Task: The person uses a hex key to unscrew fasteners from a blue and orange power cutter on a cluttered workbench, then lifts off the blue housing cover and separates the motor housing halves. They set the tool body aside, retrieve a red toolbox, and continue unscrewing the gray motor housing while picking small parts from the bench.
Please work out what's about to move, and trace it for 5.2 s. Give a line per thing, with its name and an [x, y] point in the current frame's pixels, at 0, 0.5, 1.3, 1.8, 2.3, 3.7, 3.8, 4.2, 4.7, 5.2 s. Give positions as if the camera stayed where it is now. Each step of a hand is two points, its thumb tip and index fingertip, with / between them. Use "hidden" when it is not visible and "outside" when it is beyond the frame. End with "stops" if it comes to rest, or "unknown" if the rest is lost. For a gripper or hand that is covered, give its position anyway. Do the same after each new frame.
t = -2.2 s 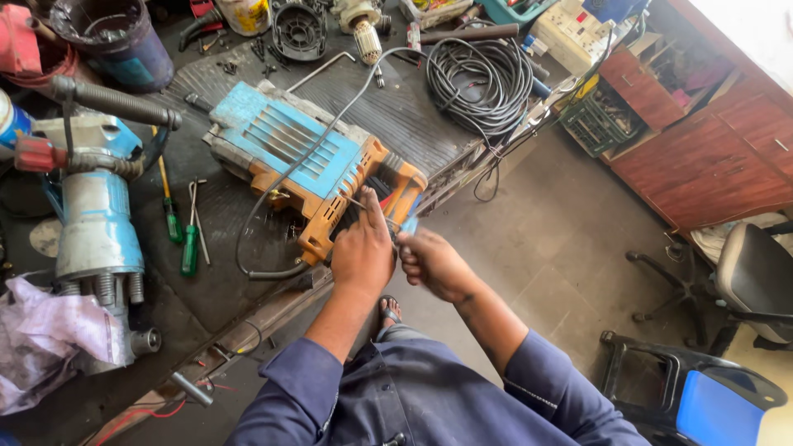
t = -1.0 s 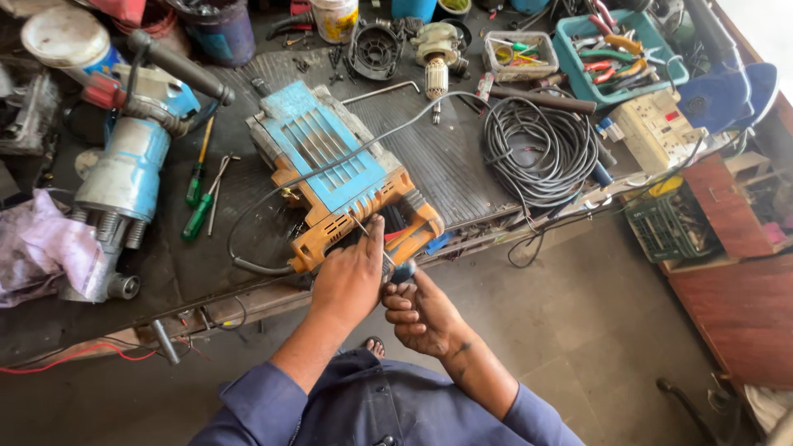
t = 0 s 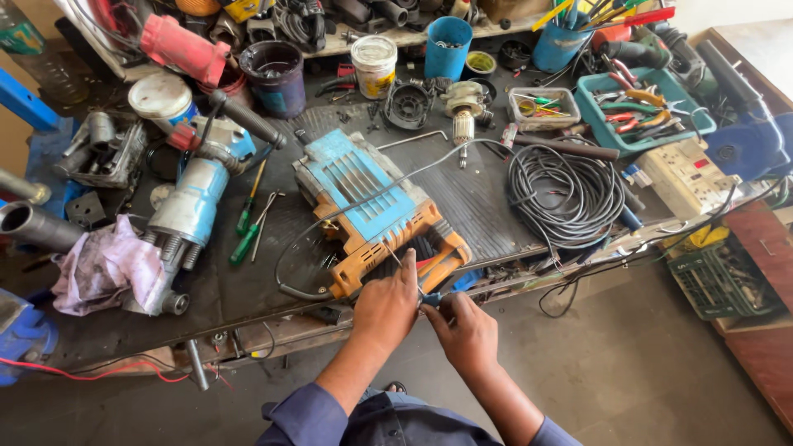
blue-handled screwdriver: [419, 289] [419, 290] [418, 284] [420, 276] stops
orange handle assembly with cord: [409, 254] [409, 260] [410, 250] [410, 241] [415, 238] [413, 232] stops
left hand: [403, 292]/[406, 249] [412, 317]/[409, 256] [410, 306]/[412, 241] [409, 305]/[409, 236] [415, 301]/[417, 226] [416, 293]/[417, 223] [418, 294]/[416, 223] [414, 292]/[413, 223] [415, 294]/[414, 224] [413, 301]/[413, 227]
right hand: [442, 304]/[439, 321] [433, 306]/[431, 319] [438, 291]/[437, 312] [430, 301]/[442, 299] [435, 291]/[439, 306] [457, 274]/[426, 309] [442, 279]/[438, 296] [448, 281]/[429, 305] [453, 274]/[433, 308] [450, 287]/[448, 291]

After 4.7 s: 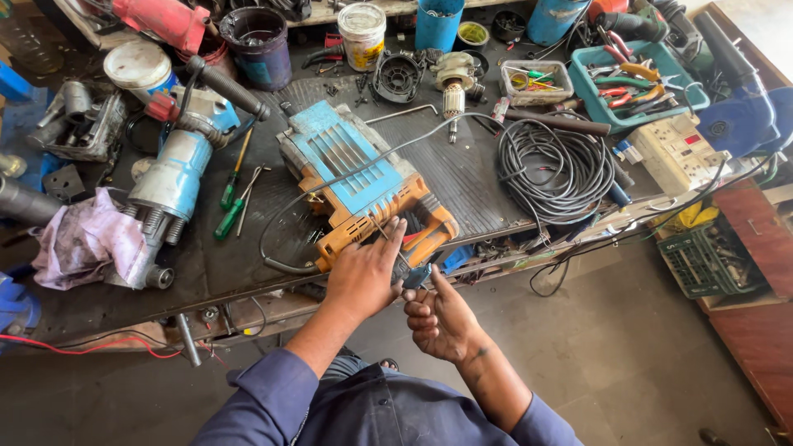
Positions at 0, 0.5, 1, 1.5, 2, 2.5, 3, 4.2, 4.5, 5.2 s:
right hand: [433, 266]/[412, 298] [430, 278]/[429, 282] [418, 281]/[423, 282] [440, 266]/[416, 297] [442, 266]/[408, 304] [430, 266]/[408, 292] [422, 276]/[419, 281] [436, 272]/[406, 297] [416, 296]/[436, 290] [421, 288]/[436, 287]

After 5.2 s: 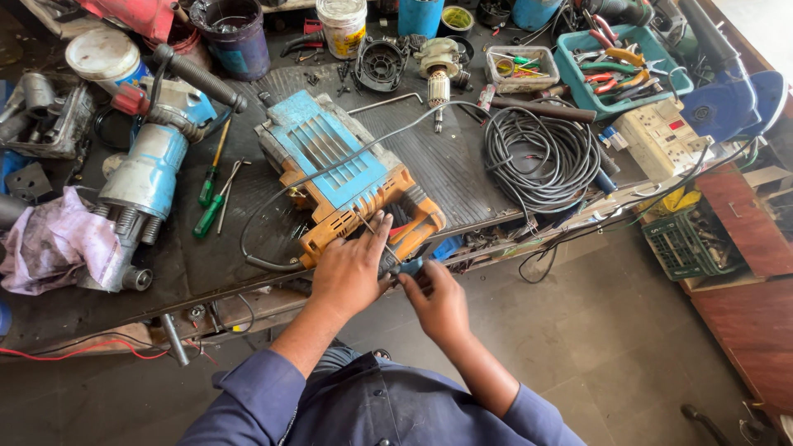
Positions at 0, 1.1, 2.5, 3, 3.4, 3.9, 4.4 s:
blue-handled screwdriver: [396, 259] [398, 262] [402, 270] [397, 268] [441, 279] [356, 126] [299, 110]
orange handle assembly with cord: [382, 219] [383, 221] [383, 223] [371, 212] [347, 195] stops
orange cylindrical motor housing: [301, 188] [301, 188] [301, 188] [301, 188] [301, 188] [306, 193] [315, 204]
left hand: [387, 282]/[383, 213] [387, 282]/[386, 216] [392, 290]/[404, 243] [374, 289]/[395, 255] [352, 254]/[355, 231] [335, 226]/[320, 223] [340, 237]/[322, 237]
right hand: [404, 276]/[420, 273] [403, 279]/[413, 292] [399, 290]/[410, 273] [400, 280]/[404, 271] [436, 287]/[445, 289] [343, 131]/[359, 123] [300, 129]/[315, 125]

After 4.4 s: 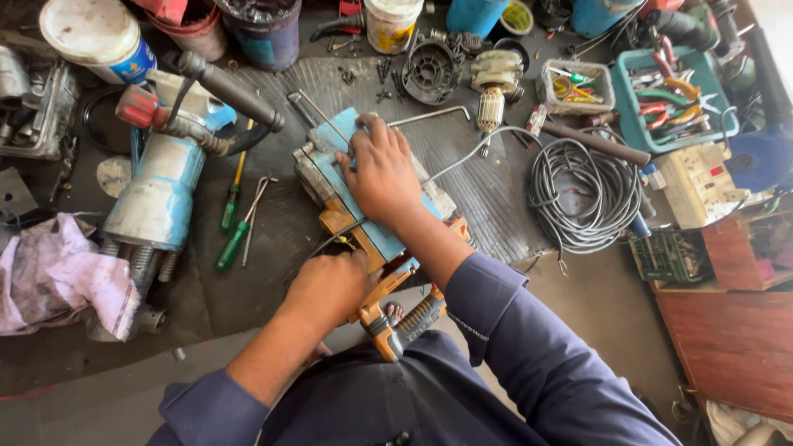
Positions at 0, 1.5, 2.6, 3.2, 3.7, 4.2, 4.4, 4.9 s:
blue-handled screwdriver: [339, 134] [464, 319] [471, 296] [473, 297] [468, 306] [375, 144] [378, 138] [416, 195]
orange handle assembly with cord: [406, 295] [406, 295] [423, 286] [418, 287] [404, 301] [383, 309] stops
orange cylindrical motor housing: [347, 235] [339, 251] [340, 251] [339, 250] [324, 254] [328, 254] [318, 261] [294, 280]
left hand: [374, 274]/[353, 272] [320, 273]/[305, 267] [307, 265]/[326, 221] [323, 246]/[317, 211] [309, 248]/[304, 218] [313, 247]/[307, 221] [300, 258]/[297, 222] [265, 300]/[253, 285]
right hand: [340, 157]/[355, 151] [488, 311]/[472, 309] [441, 290]/[444, 285] [447, 282]/[443, 285] [441, 297]/[435, 295] [333, 225]/[387, 170] [343, 222]/[389, 168] [373, 208]/[413, 166]

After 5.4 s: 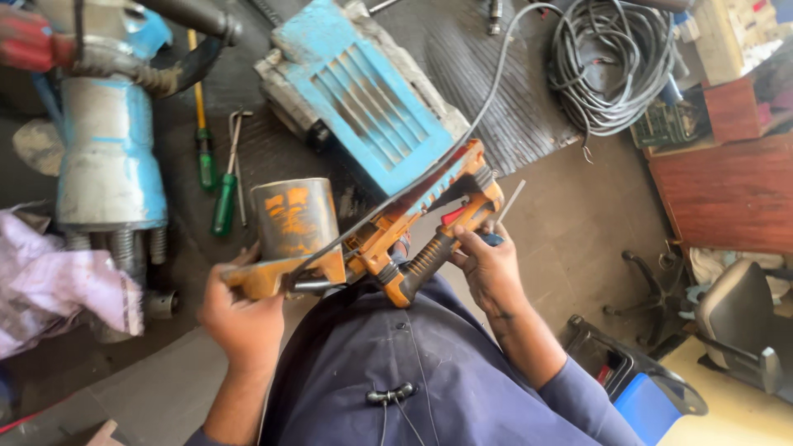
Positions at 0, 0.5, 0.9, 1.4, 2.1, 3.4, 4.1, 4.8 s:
blue-handled screwdriver: [499, 219] [625, 202] [724, 98] [739, 54] [393, 265] [367, 242] [378, 234] [467, 204]
blue and gray tool body: [359, 97] [359, 97] [359, 97] [359, 97] [359, 97] [426, 75] [428, 80] [419, 84]
orange handle assembly with cord: [428, 223] [561, 192] [652, 80] [619, 36] stops
orange cylindrical motor housing: [292, 238] [511, 212] [559, 87] [541, 70] stops
left hand: [286, 267]/[254, 267] [476, 232]/[446, 226] [533, 111]/[523, 90] [534, 145]/[528, 109] [430, 242]/[418, 184] [382, 202]/[384, 168] [382, 202]/[380, 174] [428, 195]/[422, 195]
right hand: [463, 231]/[472, 226] [594, 201]/[600, 200] [683, 87]/[693, 99] [698, 56]/[715, 49] [479, 275]/[441, 229] [483, 134]/[444, 123] [480, 125]/[430, 104] [459, 128]/[434, 89]

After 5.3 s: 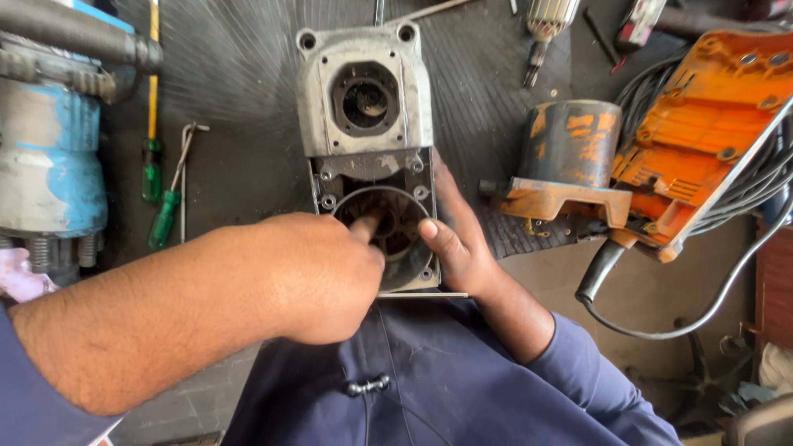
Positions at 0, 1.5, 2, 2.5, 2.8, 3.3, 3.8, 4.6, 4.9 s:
blue-handled screwdriver: [403, 295] [196, 354] [270, 315] [211, 289] [240, 283] [203, 214] [177, 253] [198, 233] [198, 233]
blue and gray tool body: [369, 161] [370, 161] [371, 142] [289, 157] [357, 145] [352, 147] [341, 200] [338, 209] [338, 209]
left hand: [339, 300]/[339, 279] [239, 332]/[282, 265] [306, 290]/[277, 208] [259, 286]/[273, 216] [271, 270]/[287, 227] [222, 252]/[211, 216] [194, 269]/[174, 242] [238, 273]/[232, 266] [334, 330]/[339, 332]
right hand: [426, 226]/[425, 154] [424, 222]/[425, 149] [437, 178]/[417, 126] [344, 210]/[358, 122] [371, 220]/[435, 145] [338, 251]/[446, 125] [420, 281]/[372, 128] [423, 342]/[442, 343] [453, 385]/[475, 397]

